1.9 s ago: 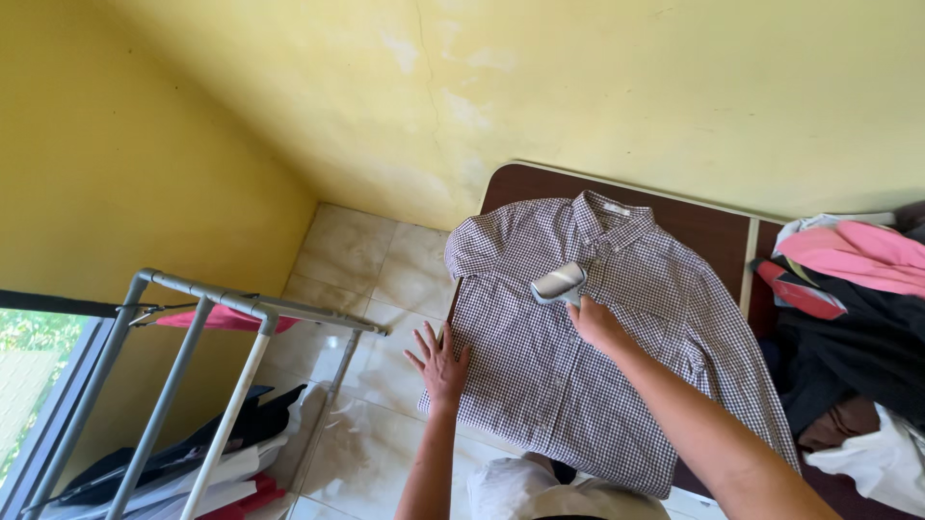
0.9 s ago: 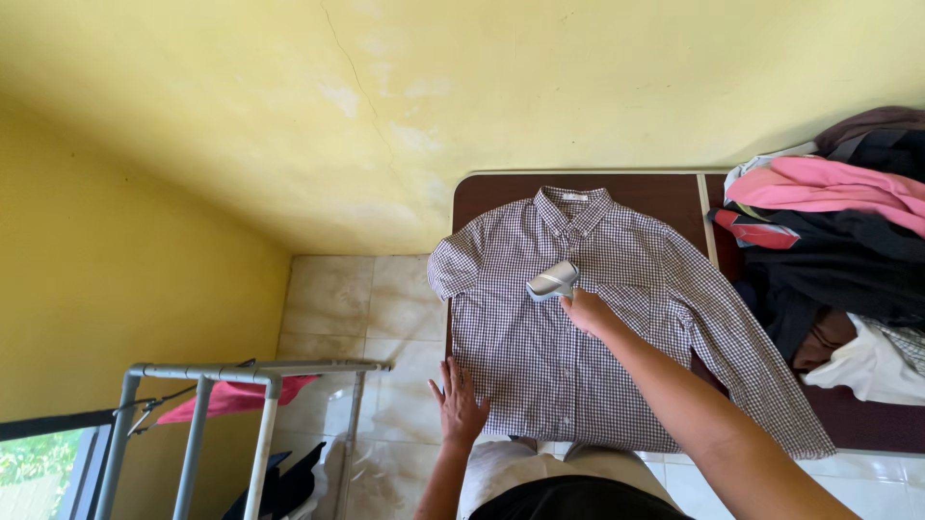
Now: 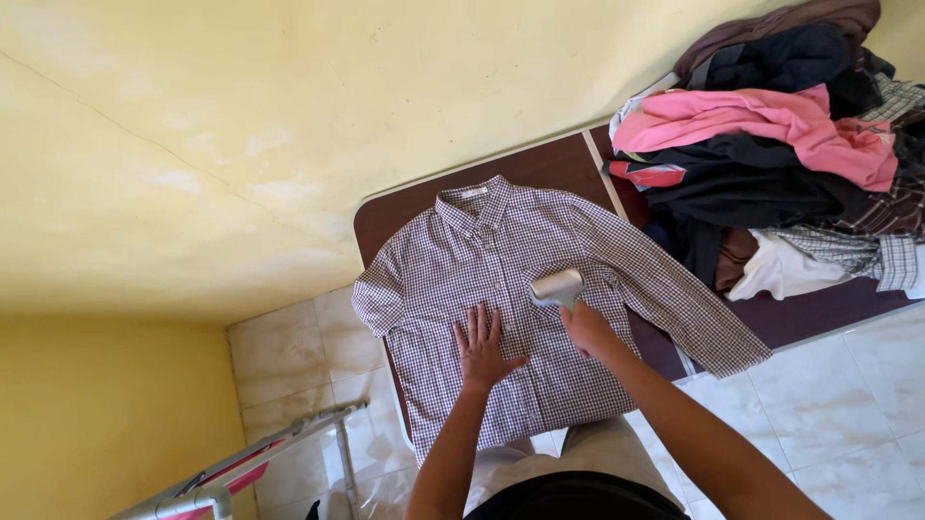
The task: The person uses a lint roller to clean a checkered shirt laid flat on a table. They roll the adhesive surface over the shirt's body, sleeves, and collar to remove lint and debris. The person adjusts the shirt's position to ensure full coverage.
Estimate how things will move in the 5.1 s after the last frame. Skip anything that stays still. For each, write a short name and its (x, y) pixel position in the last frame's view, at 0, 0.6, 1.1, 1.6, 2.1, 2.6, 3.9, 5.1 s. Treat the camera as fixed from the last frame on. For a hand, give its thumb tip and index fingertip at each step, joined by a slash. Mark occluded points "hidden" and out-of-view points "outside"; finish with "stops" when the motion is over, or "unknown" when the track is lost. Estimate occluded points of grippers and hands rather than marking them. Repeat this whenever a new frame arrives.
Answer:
lint roller with grey handle: (558, 287) (560, 291) (531, 220) (534, 236) (547, 224) (549, 205) (558, 229) (652, 289)
left hand: (530, 360)/(494, 310) (529, 361)/(495, 309) (530, 363)/(494, 312) (526, 361)/(490, 312) (524, 359)/(490, 304) (525, 357)/(490, 305) (513, 253)/(500, 221) (527, 256)/(508, 217)
right hand: (563, 308)/(574, 324) (565, 313)/(579, 328) (533, 242)/(544, 258) (538, 255)/(550, 268) (541, 246)/(544, 258) (548, 227)/(552, 240) (568, 252)/(578, 266) (669, 303)/(683, 310)

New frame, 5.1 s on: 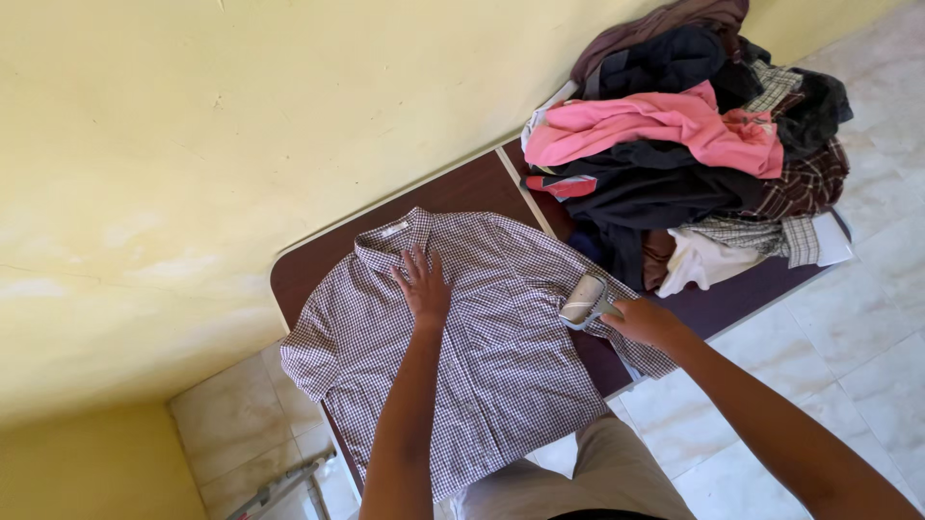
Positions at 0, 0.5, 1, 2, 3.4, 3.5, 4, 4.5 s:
lint roller with grey handle: (585, 302) (560, 275) (607, 310) (587, 291) (605, 307) (594, 305) (532, 303) (503, 270)
checkered long-sleeve shirt: (451, 347) (448, 345) (432, 362) (431, 359) stops
left hand: (458, 286)/(433, 249) (537, 341)/(499, 314) (512, 364)/(481, 333) (509, 328)/(510, 318) (546, 347)/(502, 297) (548, 346)/(501, 300) (550, 354)/(481, 340) (552, 353)/(499, 328)
right hand: (602, 315)/(617, 319) (580, 293)/(595, 294) (632, 322)/(641, 305) (611, 301)/(618, 292) (635, 318)/(635, 301) (623, 314)/(630, 299) (556, 316)/(562, 304) (518, 282)/(531, 276)

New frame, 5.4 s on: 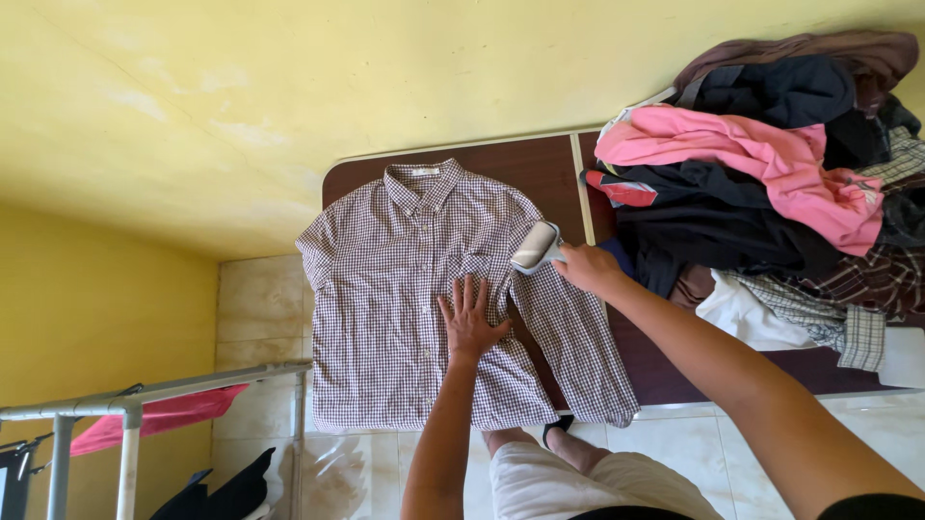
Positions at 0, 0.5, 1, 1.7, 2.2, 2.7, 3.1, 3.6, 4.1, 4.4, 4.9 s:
lint roller with grey handle: (538, 247) (583, 322) (556, 292) (640, 333) (577, 296) (565, 281) (605, 327) (614, 335) (625, 343) (585, 339) (488, 266)
checkered long-sleeve shirt: (422, 296) (420, 298) (426, 297) (428, 287) (409, 281) (413, 289) (410, 294) (422, 292) (420, 291) (419, 296) (409, 300)
left hand: (510, 324)/(482, 280) (469, 313)/(466, 271) (502, 299)/(507, 281) (537, 280)/(531, 240) (493, 221)/(467, 186) (483, 263)/(475, 216) (495, 268)/(489, 237) (528, 305)/(541, 281) (534, 311)/(538, 289) (514, 353)/(513, 323) (528, 371)/(530, 334)
right hand: (555, 261)/(568, 259) (602, 346)/(615, 343) (570, 314)/(585, 309) (657, 363)/(673, 358) (588, 326)/(601, 320) (580, 302)/(589, 292) (620, 347)/(633, 339) (632, 358)/(644, 352) (644, 367)/(662, 364) (605, 359)/(617, 350) (502, 278)/(516, 275)

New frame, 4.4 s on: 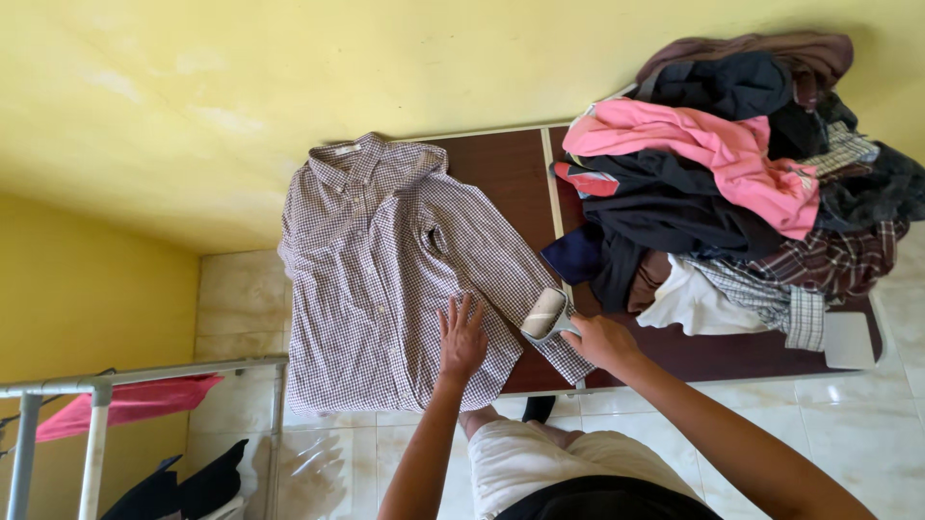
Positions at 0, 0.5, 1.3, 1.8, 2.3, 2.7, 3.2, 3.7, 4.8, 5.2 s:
lint roller with grey handle: (546, 316) (456, 248) (573, 326) (465, 324) (439, 305) (504, 361) (435, 284) (495, 371) (363, 212) (444, 295)
checkered long-sleeve shirt: (387, 274) (379, 279) (380, 280) (375, 287) (380, 285) (382, 279) (372, 286) (370, 288) (365, 281) (365, 281)
left hand: (479, 330)/(479, 302) (492, 348)/(494, 312) (441, 362)/(432, 338) (453, 382)/(390, 348) (418, 391)/(381, 356) (417, 390)/(379, 353) (414, 397)/(373, 357) (408, 390)/(373, 359) (370, 323)/(329, 300) (379, 330)/(329, 298)
right hand: (564, 334)/(576, 327) (469, 259)/(484, 257) (589, 343)/(606, 339) (478, 344)/(495, 339) (452, 323)/(466, 321) (514, 385)/(533, 382) (441, 303)/(459, 302) (503, 394)/(524, 390) (368, 225)/(387, 231) (453, 317)/(472, 316)

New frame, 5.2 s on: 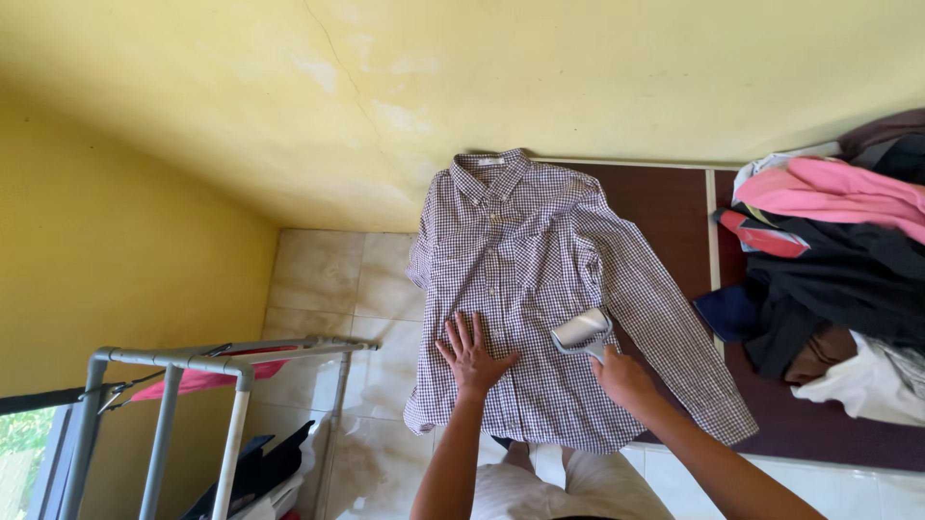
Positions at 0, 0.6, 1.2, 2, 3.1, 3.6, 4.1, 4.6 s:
lint roller with grey handle: (584, 332) (593, 333) (576, 273) (564, 294) (571, 326) (547, 327) (538, 315) (582, 369)
left hand: (521, 357)/(472, 312) (512, 301)/(494, 272) (524, 295)/(496, 251) (521, 311)/(482, 253) (501, 316)/(479, 258) (491, 394)/(479, 360) (500, 425)/(490, 392) (502, 418)/(484, 389)
right hand: (594, 359)/(610, 361) (604, 355)/(617, 367) (578, 293)/(591, 304) (573, 316)/(588, 330) (579, 354)/(595, 357) (551, 345)/(566, 355) (546, 336)/(560, 338) (600, 389)/(614, 381)

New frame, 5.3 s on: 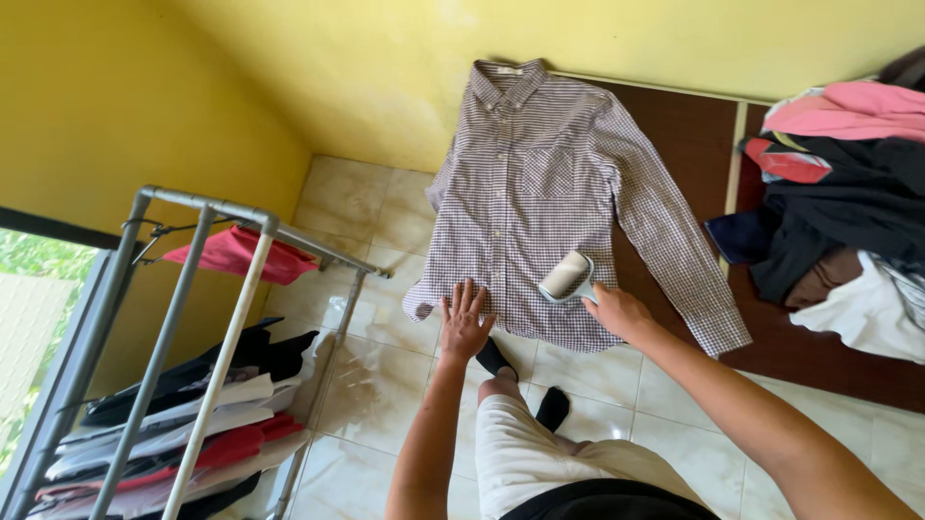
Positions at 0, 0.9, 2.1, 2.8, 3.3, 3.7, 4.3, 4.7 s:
lint roller with grey handle: (568, 277) (607, 312) (553, 221) (615, 264) (538, 245) (554, 250) (577, 257) (519, 234)
left hand: (495, 316)/(482, 287) (501, 306)/(478, 282) (512, 251)/(495, 201) (513, 303)/(483, 236) (514, 304)/(480, 239) (513, 309)/(479, 240) (501, 280)/(479, 237) (486, 273)/(477, 241)
right hand: (585, 300)/(599, 296) (620, 335)/(636, 333) (573, 245)/(584, 239) (637, 276)/(645, 271) (559, 254)/(568, 248) (575, 263)/(584, 257) (597, 271)/(611, 271) (528, 252)/(544, 257)

